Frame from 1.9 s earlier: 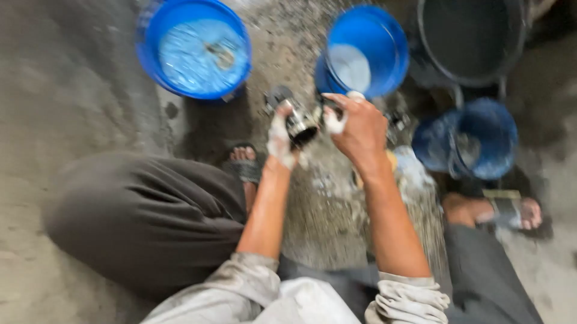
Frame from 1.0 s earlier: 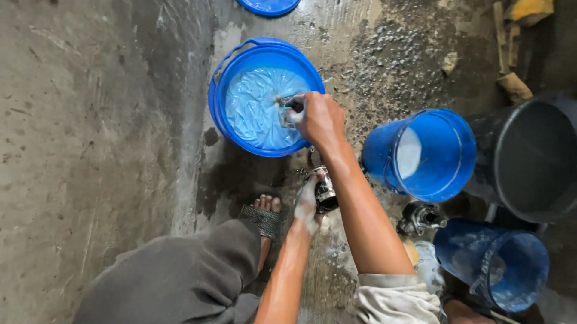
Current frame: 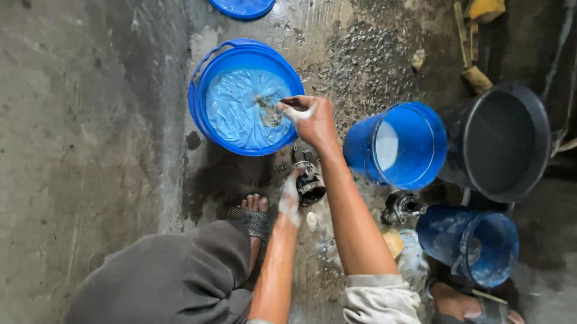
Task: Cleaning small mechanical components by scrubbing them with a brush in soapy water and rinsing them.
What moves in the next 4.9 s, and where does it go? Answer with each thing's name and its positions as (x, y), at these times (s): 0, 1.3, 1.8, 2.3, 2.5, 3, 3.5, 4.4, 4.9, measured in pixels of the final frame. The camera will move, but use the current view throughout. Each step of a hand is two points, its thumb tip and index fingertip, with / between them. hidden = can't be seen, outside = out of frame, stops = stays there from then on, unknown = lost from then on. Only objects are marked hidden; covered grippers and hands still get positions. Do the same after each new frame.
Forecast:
cylindrical metal housing: (309, 184) (369, 230) (390, 259) (391, 260) (397, 268) (397, 270) (398, 270) (395, 272) (394, 268)
left hand: (306, 159)/(309, 164) (378, 214)/(368, 211) (409, 247)/(391, 238) (411, 252)/(392, 240) (420, 261)/(402, 247) (422, 264)/(399, 249) (423, 265)/(398, 250) (420, 265)/(395, 249) (417, 261)/(390, 245)
right hand: (279, 109)/(282, 103) (376, 277)/(382, 261) (372, 300)/(378, 273) (364, 298)/(368, 275) (368, 294)/(377, 271) (374, 302)/(379, 280) (371, 307)/(388, 277) (369, 306)/(375, 274) (378, 298)/(383, 276)

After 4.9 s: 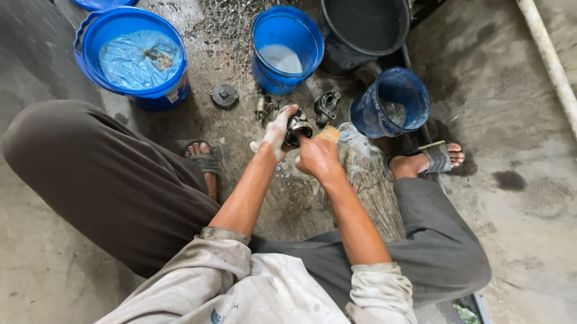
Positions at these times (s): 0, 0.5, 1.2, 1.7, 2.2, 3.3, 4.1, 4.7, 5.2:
cylindrical metal housing: (298, 128) (293, 126) (296, 126) (293, 128) (293, 135) (290, 128) (290, 130) (288, 136) (279, 139)
left hand: (300, 104)/(292, 117) (282, 106)/(294, 112) (284, 107)/(292, 113) (278, 109)/(287, 115) (278, 115)/(286, 121) (272, 110)/(283, 117) (280, 110)/(288, 117) (289, 100)/(286, 121) (277, 101)/(275, 127)
right hand: (301, 158)/(302, 144) (299, 162)/(299, 153) (300, 160)/(301, 154) (303, 168)/(301, 152) (300, 164)/(299, 156) (295, 160)/(294, 147) (298, 163)/(290, 145) (302, 153)/(297, 151) (304, 158)/(289, 153)

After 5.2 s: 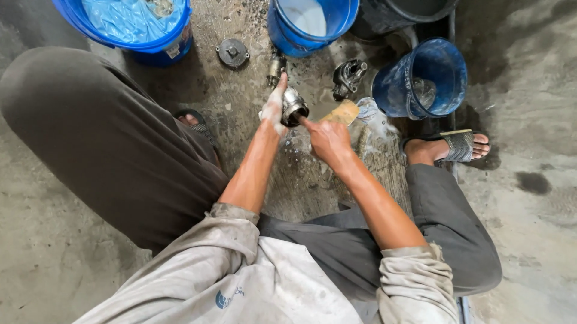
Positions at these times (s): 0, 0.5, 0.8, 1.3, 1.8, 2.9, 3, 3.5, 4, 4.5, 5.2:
cylindrical metal housing: (293, 107) (298, 108) (294, 109) (260, 93) (246, 85) (255, 89) (255, 93) (251, 86) (245, 79) (272, 88) (283, 88)
left hand: (297, 63)/(289, 92) (304, 66)/(294, 92) (297, 67)/(288, 94) (243, 55)/(255, 79) (220, 54)/(239, 80) (238, 55)/(253, 70) (234, 57)/(250, 71) (230, 62)/(243, 71) (220, 58)/(237, 62) (253, 64)/(270, 71) (264, 53)/(278, 65)
right hand: (316, 131)/(300, 122) (306, 130)/(299, 126) (302, 143)/(298, 127) (239, 43)/(230, 34) outside outside outside outside (232, 26)/(227, 30) (282, 101)/(279, 91) (302, 124)/(296, 105)

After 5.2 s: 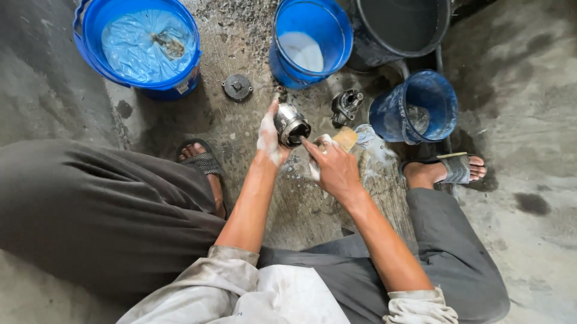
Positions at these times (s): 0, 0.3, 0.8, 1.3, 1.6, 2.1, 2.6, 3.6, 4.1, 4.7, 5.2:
cylindrical metal housing: (291, 125) (293, 122) (301, 126) (295, 127) (297, 132) (290, 133) (299, 133) (299, 132) (300, 133) (287, 125) (289, 120)
left hand: (273, 94)/(285, 104) (278, 97)/(287, 105) (289, 99)/(297, 109) (285, 101)/(292, 111) (292, 105)/(291, 120) (281, 107)/(287, 120) (297, 105)/(294, 122) (297, 103)/(291, 123) (298, 106)/(283, 128) (277, 100)/(286, 109) (277, 96)/(285, 102)
right hand: (312, 159)/(305, 141) (313, 160)/(301, 140) (315, 157)/(307, 146) (308, 165)/(300, 144) (303, 164)/(300, 154) (309, 167)/(296, 152) (307, 154)/(304, 159) (311, 159)/(308, 156) (311, 155)/(307, 155) (310, 161)/(295, 142) (298, 146)/(295, 143)

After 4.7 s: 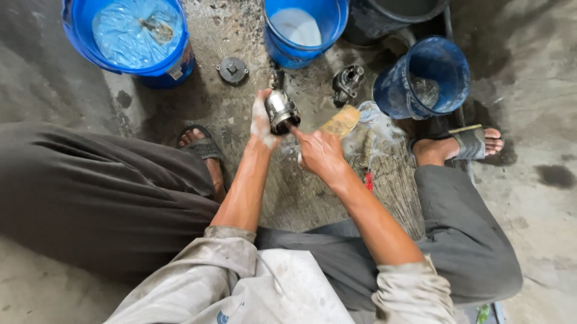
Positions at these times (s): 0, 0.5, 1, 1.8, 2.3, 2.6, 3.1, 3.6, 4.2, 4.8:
cylindrical metal housing: (281, 112) (283, 105) (275, 102) (273, 104) (279, 106) (281, 108) (289, 114) (286, 113) (266, 106) (232, 86)
left hand: (269, 86)/(279, 94) (268, 81)/(278, 88) (259, 73)/(269, 85) (256, 78)/(266, 86) (266, 78)/(274, 90) (272, 78)/(279, 92) (282, 86)/(283, 103) (278, 84)/(279, 103) (244, 85)/(262, 90) (210, 74)/(223, 72)
right hand: (307, 148)/(291, 129) (294, 132)/(293, 130) (305, 142)/(283, 124) (298, 140)/(281, 124) (293, 133)/(285, 127) (304, 134)/(294, 131) (300, 144)/(292, 137) (303, 145)/(295, 132) (297, 143)/(281, 125) (211, 37)/(207, 26)

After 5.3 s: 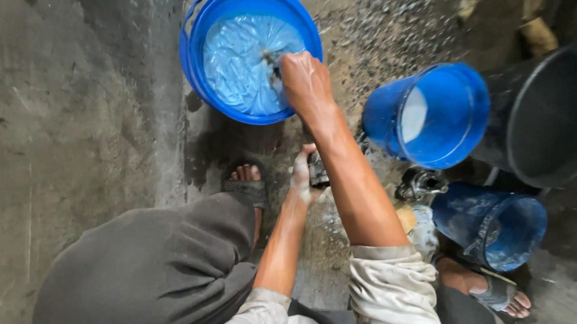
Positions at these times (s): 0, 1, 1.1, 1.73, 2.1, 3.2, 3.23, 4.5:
cylindrical metal housing: (318, 170) (339, 180) (342, 180) (360, 195) (369, 206) (378, 223) (377, 222) (379, 216)
left hand: (313, 148)/(323, 152) (333, 156)/(336, 162) (337, 156)/(339, 161) (368, 170)/(362, 173) (383, 187)/(375, 186) (399, 206)/(389, 198) (398, 205)/(388, 197) (396, 199)/(380, 195)
right hand: (291, 73)/(296, 77) (359, 233)/(355, 209) (354, 237)/(352, 216) (384, 258)/(383, 231) (371, 264)/(372, 234) (377, 249)/(371, 236) (378, 254)/(371, 237) (368, 245)/(366, 234)

